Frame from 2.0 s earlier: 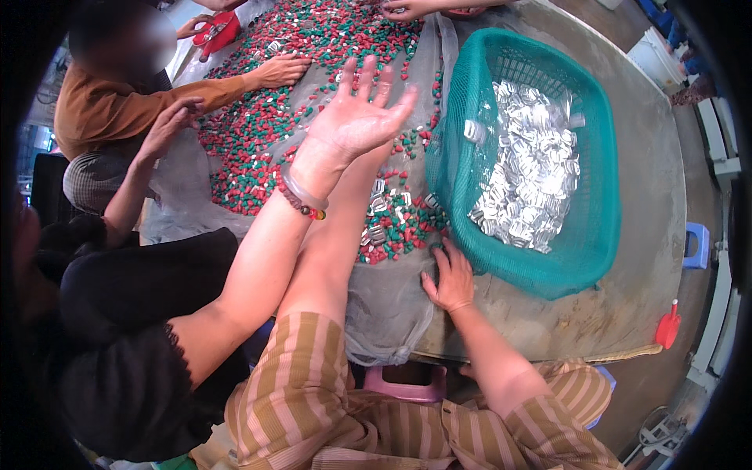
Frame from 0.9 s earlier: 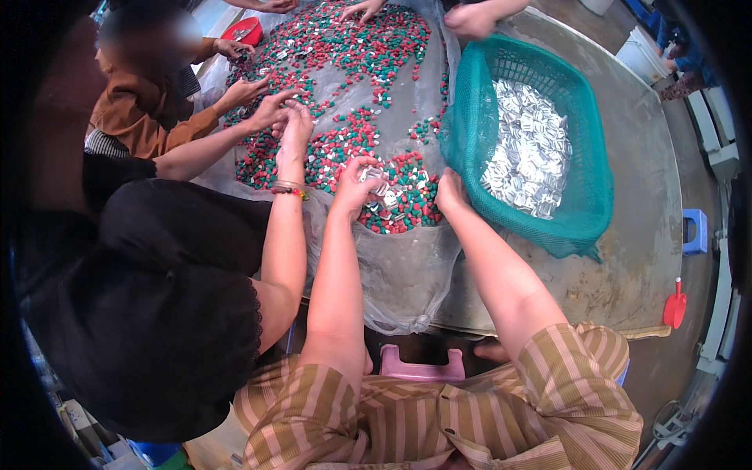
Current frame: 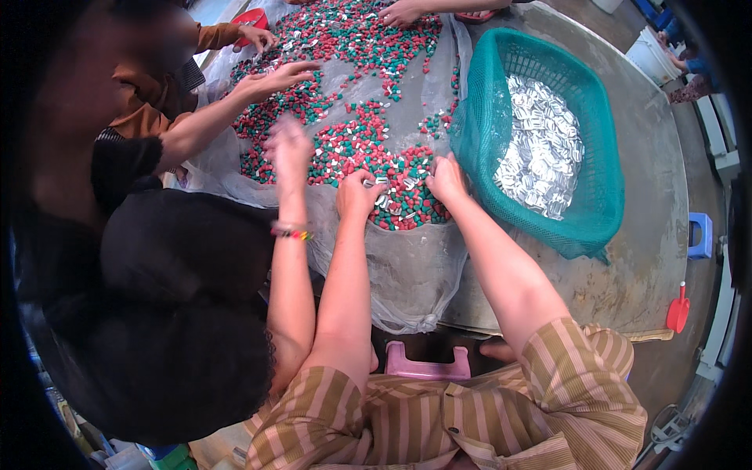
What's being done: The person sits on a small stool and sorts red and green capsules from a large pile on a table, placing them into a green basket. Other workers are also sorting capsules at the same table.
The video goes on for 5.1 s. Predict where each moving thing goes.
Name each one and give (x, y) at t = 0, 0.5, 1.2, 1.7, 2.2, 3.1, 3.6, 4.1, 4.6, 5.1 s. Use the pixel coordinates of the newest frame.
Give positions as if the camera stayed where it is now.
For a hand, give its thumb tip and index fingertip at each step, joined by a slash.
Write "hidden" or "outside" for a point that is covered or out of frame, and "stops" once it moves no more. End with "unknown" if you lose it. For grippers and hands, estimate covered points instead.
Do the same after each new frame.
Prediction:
handful of silver buckles: (376, 183) (372, 198) hidden hidden hidden hidden hidden hidden hidden hidden
silver metal buckle: hidden (413, 220) (413, 220) (417, 221) (448, 188) hidden hidden hidden hidden hidden
left hand: (382, 187)/(369, 181) (383, 204)/(376, 193) (451, 132)/(435, 118) (395, 178)/(402, 159) (410, 170)/(423, 161) (400, 181)/(392, 175) (508, 155)/(501, 133) (384, 159)/(383, 151) (391, 173)/(387, 153) (422, 220)/(411, 202)
right hand: (429, 177)/(436, 173) (409, 187)/(420, 178) (428, 166)/(432, 168) (423, 216)/(424, 211) (453, 191)/(458, 186) (434, 227)/(442, 201) (429, 251)/(434, 213) (429, 248)/(452, 204) (430, 244)/(450, 197) (538, 236)/(560, 211)

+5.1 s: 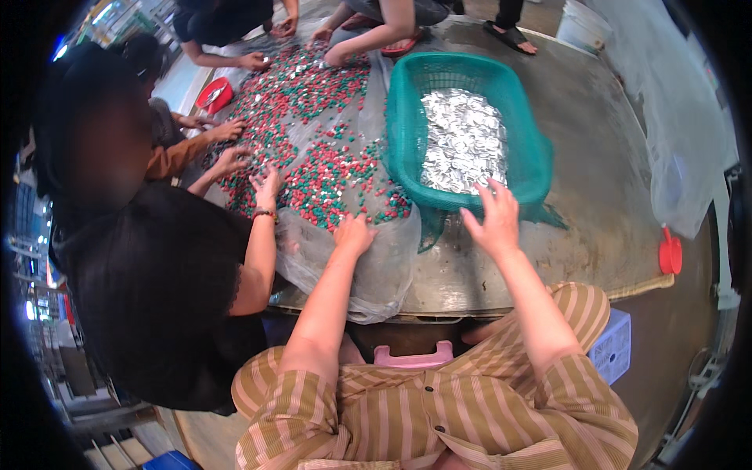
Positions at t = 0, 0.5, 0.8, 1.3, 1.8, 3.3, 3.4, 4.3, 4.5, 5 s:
left hand: (378, 231)/(367, 218) (389, 228)/(388, 219) (378, 227)/(374, 217) (334, 181)/(315, 177) (309, 105)/(295, 99) (336, 149)/(325, 138) (338, 157)/(327, 143) (332, 175)/(327, 168) (327, 178)/(320, 166) (325, 182)/(320, 183)
right hand: (467, 214)/(478, 187) (464, 214)/(484, 184) (467, 212)/(487, 181) (381, 214)/(389, 190) (384, 217)/(391, 183) (380, 210)/(393, 174) (379, 208)/(392, 173) (371, 165)/(378, 164) (366, 149)/(369, 151) (355, 165)/(363, 158)

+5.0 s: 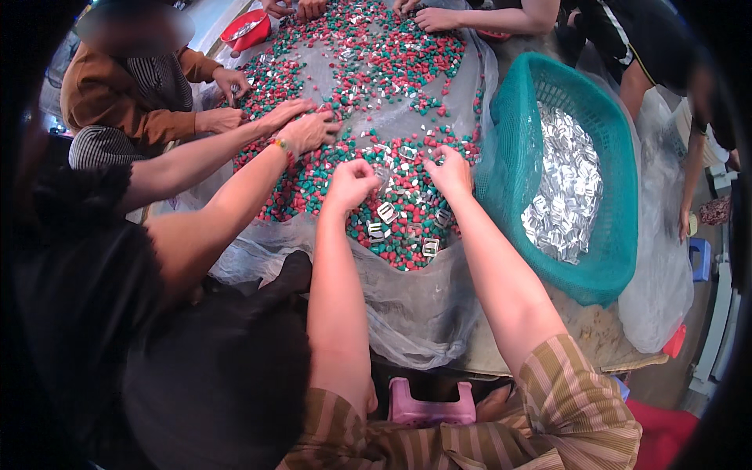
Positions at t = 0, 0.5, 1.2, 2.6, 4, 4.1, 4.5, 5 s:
handful of silver buckles: (370, 179) (366, 172) (361, 168) (377, 198) hidden hidden hidden hidden
handful of silver buckles: (436, 161) (430, 143) (450, 178) (431, 191) (489, 204) (494, 205) hidden hidden
left hand: (381, 181)/(372, 180) (379, 167)/(369, 161) (365, 168)/(358, 159) (393, 209)/(390, 204) (539, 138)/(502, 107) (496, 137)/(467, 116) (427, 242)/(415, 228) (428, 213)/(433, 201)
right hand: (423, 166)/(433, 158) (417, 154)/(423, 151) (449, 163)/(448, 161) (424, 199)/(435, 190) (455, 203)/(458, 193) (494, 209)/(502, 194) (570, 228)/(594, 214) (573, 233)/(583, 230)

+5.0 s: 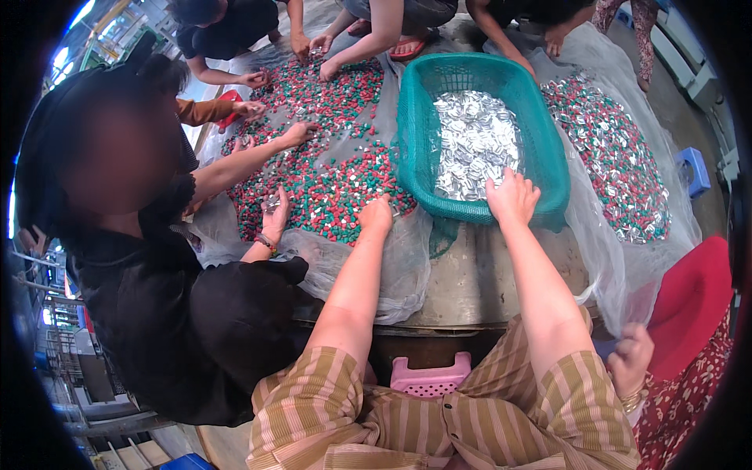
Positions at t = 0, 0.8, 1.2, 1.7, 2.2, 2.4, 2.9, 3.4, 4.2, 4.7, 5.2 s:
translucent white mesh sheet: (335, 261) (335, 261) (335, 261) (339, 265) (304, 177) (301, 165) (296, 247) stops
interlocked silver buckles: hidden hidden hidden hidden hidden hidden hidden hidden (599, 236) (596, 241) (586, 229)
left hand: (383, 209)/(386, 199) (375, 206)/(374, 207) (343, 179)/(334, 169) (412, 270)/(394, 237) (269, 123)/(273, 118) (254, 122)/(256, 113) (480, 185)/(485, 158) (556, 208)/(556, 191) (566, 223)/(567, 208) stops
right hand: (493, 180)/(509, 176) (496, 179)/(507, 179) (496, 181)/(506, 183) (486, 181)/(494, 183) (484, 180)/(492, 182) (483, 180)/(493, 182) (572, 159)/(577, 150) (568, 216)/(566, 216) (600, 229)/(594, 230) (604, 233)/(603, 228) (580, 224)/(585, 226)

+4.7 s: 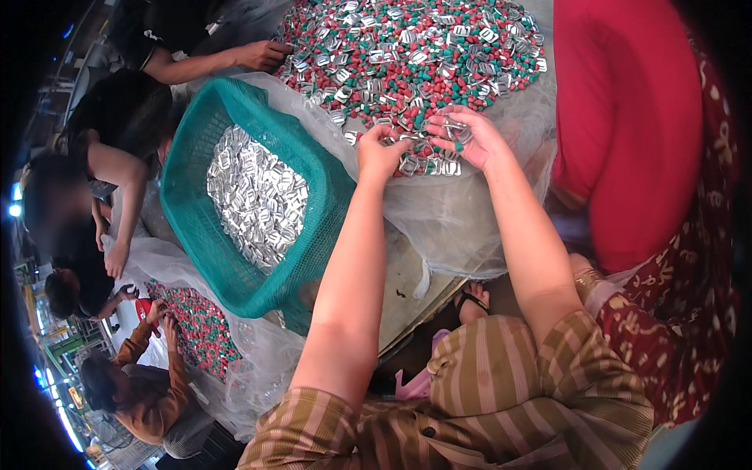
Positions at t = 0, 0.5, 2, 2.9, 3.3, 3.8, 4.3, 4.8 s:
interlocked silver buckles: (456, 132) (438, 124) (230, 197) (207, 277) (203, 310) (199, 326) (195, 333) (191, 360)
left hand: (413, 146)/(399, 140) (412, 146)/(400, 134) (242, 214)/(258, 212) (209, 290)/(219, 291) (205, 315)/(221, 315) (205, 332)/(217, 331) (196, 335)/(209, 336) (196, 354)/(209, 355)
right hand: (456, 115)/(451, 109) (425, 129)/(436, 120) (230, 194)/(232, 188) (210, 272)/(208, 264) (207, 328)/(199, 302) (215, 342)/(196, 315) (211, 355)/(189, 321) (212, 394)/(185, 358)

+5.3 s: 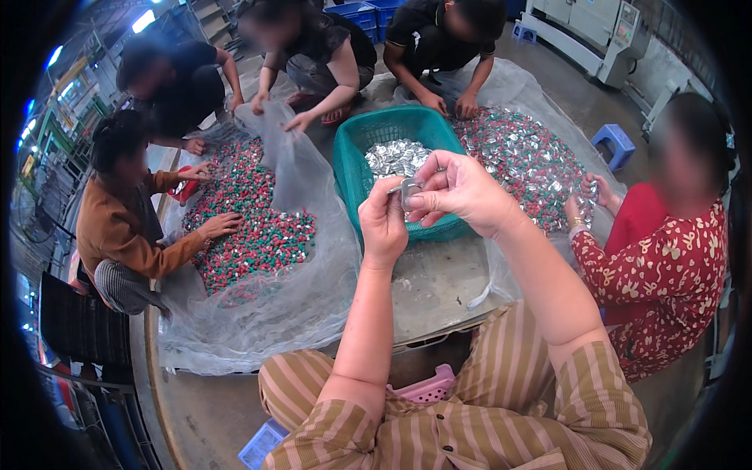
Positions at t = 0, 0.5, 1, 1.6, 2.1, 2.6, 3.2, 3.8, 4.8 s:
interlocked silver buckles: (409, 195) (417, 193) (433, 190) (434, 199) (427, 203) (426, 203) (444, 224) (493, 223) (494, 226)
left hand: (400, 189)/(406, 184) (408, 198)/(417, 180) (424, 201)/(422, 197) (428, 204)/(424, 205) (424, 212)/(419, 218) (428, 210)/(423, 216) (442, 239)/(440, 242) (355, 186)/(353, 179) (362, 172)/(359, 176)
right hand: (411, 200)/(416, 181) (419, 183)/(421, 176) (431, 184)/(432, 177) (423, 199)/(432, 193) (428, 199)/(433, 203) (424, 202)/(421, 206) (449, 228)/(452, 222) (496, 229)/(501, 225) (497, 230)/(503, 229)

